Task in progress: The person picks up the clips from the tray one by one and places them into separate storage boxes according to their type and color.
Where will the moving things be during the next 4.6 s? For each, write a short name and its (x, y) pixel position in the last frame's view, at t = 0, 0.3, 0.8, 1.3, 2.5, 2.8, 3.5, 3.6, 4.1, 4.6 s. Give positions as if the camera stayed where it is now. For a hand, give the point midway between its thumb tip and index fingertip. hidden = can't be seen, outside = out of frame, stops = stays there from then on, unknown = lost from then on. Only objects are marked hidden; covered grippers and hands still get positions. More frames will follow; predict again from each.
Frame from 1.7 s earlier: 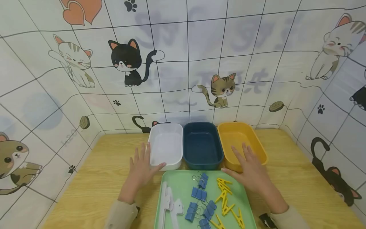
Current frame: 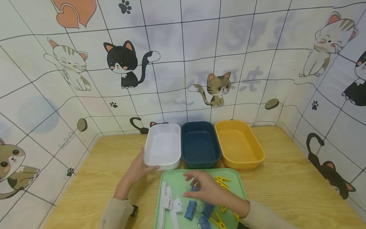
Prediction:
long white bag clip: (164, 202) (164, 202) (164, 202) (164, 203) (166, 200) (168, 196) (170, 186) (170, 184) (171, 175) (171, 167)
right hand: (185, 185) (180, 189) (173, 198) (168, 201) (170, 200) (172, 196) (175, 185) (175, 183) (176, 173) (176, 166)

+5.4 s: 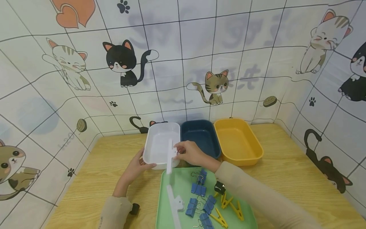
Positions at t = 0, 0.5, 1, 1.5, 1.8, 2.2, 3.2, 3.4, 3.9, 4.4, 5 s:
long white bag clip: (170, 155) (170, 149) (169, 146) (168, 145) (167, 144) (166, 143) (170, 148) stops
right hand: (176, 153) (176, 148) (176, 144) (172, 143) (172, 142) (171, 140) (173, 140) (174, 140) (176, 142) (177, 146) (177, 158)

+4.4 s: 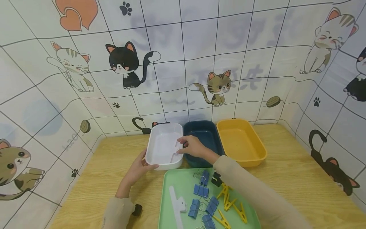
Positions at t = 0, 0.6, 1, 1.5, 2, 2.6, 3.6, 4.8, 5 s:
long white bag clip: (177, 207) (177, 207) (177, 207) (177, 207) (177, 207) (177, 207) (177, 204) (173, 175) (173, 171)
right hand: (180, 147) (179, 159) (180, 166) (181, 179) (181, 197) (182, 204) (181, 204) (178, 174) (178, 170)

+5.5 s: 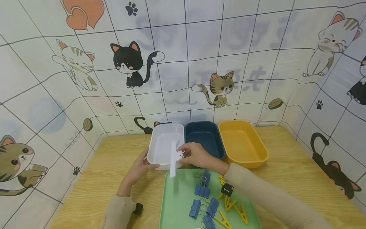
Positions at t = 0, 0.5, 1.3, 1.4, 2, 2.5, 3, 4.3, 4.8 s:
long white bag clip: (174, 158) (175, 150) (174, 144) (174, 144) (171, 141) (170, 140) (168, 141) (170, 150) (170, 150)
right hand: (180, 158) (180, 150) (179, 143) (178, 143) (175, 141) (174, 140) (173, 141) (174, 141) (178, 143)

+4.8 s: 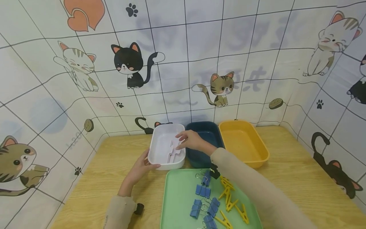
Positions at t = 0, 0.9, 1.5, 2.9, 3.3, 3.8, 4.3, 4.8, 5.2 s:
blue binder clip: (203, 191) (203, 191) (203, 191) (203, 191) (202, 192) (201, 193) (202, 193) (199, 192) (196, 187)
right hand: (178, 143) (189, 153) (198, 163) (204, 184) (204, 185) (205, 186) (206, 188) (204, 186) (202, 183)

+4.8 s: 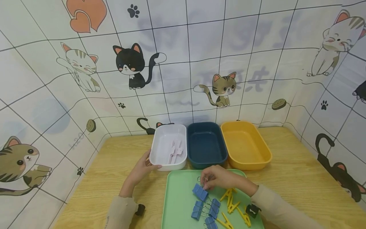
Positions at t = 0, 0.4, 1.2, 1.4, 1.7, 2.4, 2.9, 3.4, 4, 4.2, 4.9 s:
blue binder clip: (200, 193) (197, 189) (193, 182) (193, 180) (195, 175) (198, 166) (201, 160) (203, 153) (204, 147) (204, 145) (205, 140)
right hand: (205, 188) (203, 184) (201, 176) (201, 174) (202, 171) (206, 163) (210, 158) (213, 153) (213, 147) (213, 145) (213, 139)

